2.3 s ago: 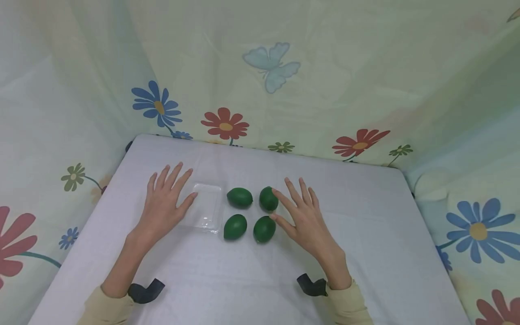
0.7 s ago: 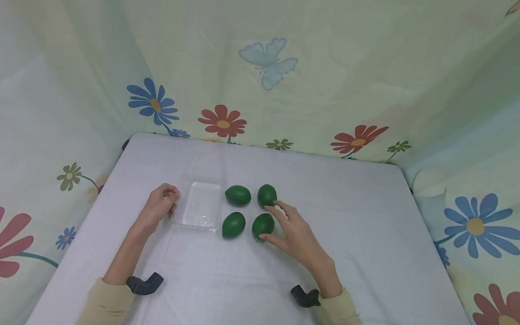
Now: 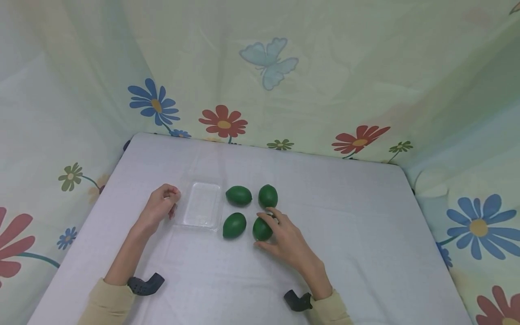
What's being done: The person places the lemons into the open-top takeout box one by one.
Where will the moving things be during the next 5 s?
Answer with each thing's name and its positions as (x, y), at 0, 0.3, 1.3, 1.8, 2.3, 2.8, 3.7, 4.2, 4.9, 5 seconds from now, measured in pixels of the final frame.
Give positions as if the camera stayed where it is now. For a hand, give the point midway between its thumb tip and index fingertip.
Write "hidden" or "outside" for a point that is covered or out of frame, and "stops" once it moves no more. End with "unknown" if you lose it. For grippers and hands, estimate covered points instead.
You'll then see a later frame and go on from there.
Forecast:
green lemon: (262, 227) (262, 227) (263, 228) (263, 226) (261, 222) (259, 217) (248, 211) (240, 209) (230, 209) (228, 209)
right hand: (268, 230) (268, 231) (269, 231) (269, 228) (268, 225) (265, 219) (254, 213) (246, 210) (235, 211) (234, 211)

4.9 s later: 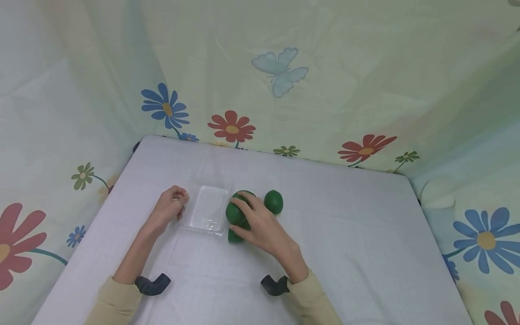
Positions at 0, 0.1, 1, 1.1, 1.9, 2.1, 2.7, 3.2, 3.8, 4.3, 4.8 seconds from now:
green lemon: (236, 212) (235, 212) (216, 211) (214, 211) (212, 217) stops
right hand: (242, 215) (240, 215) (222, 213) (219, 214) (217, 219) (217, 218) (231, 216) (258, 208) (280, 206) stops

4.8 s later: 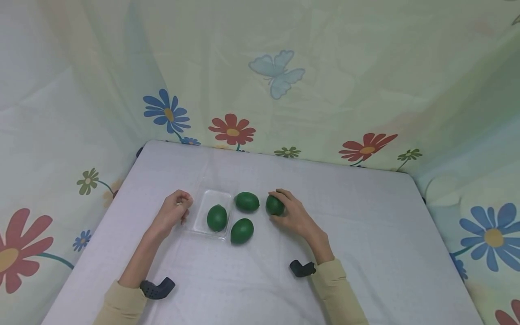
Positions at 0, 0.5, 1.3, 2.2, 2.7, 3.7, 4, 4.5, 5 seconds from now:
green lemon: (275, 205) (275, 205) (272, 203) (259, 198) (248, 197) (225, 194) (218, 193) (213, 194) (213, 197)
right hand: (281, 205) (281, 205) (278, 203) (265, 199) (254, 198) (229, 195) (222, 191) (218, 192) (222, 199)

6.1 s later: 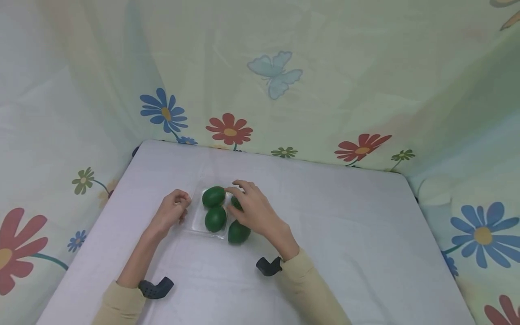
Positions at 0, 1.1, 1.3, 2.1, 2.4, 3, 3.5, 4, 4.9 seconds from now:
green lemon: (239, 232) (239, 232) (239, 232) (238, 232) (238, 232) (239, 232) (244, 231) (244, 223) (214, 213)
right hand: (238, 199) (251, 224) (248, 228) (244, 234) (244, 234) (245, 234) (250, 233) (250, 225) (220, 216)

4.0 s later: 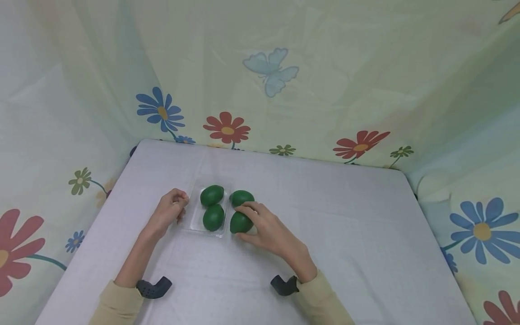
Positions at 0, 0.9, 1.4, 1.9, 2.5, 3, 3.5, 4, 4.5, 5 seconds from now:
green lemon: (241, 222) (212, 213) (202, 214) (198, 214) (193, 214) stops
right hand: (248, 224) (218, 215) (207, 216) (204, 214) (199, 213) (202, 214) (213, 212) (240, 206) (251, 199) (252, 201)

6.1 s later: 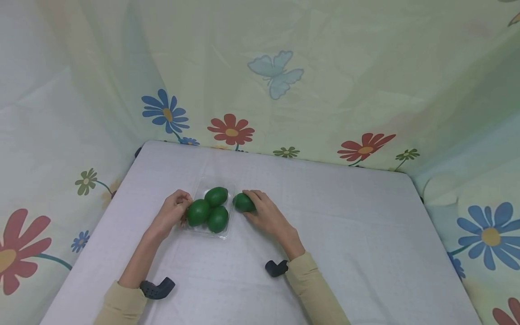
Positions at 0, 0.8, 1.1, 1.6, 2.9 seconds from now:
green lemon: (245, 202) (249, 200) (257, 193) (250, 185) (223, 197)
right hand: (255, 203) (261, 201) (268, 195) (261, 187) (237, 199)

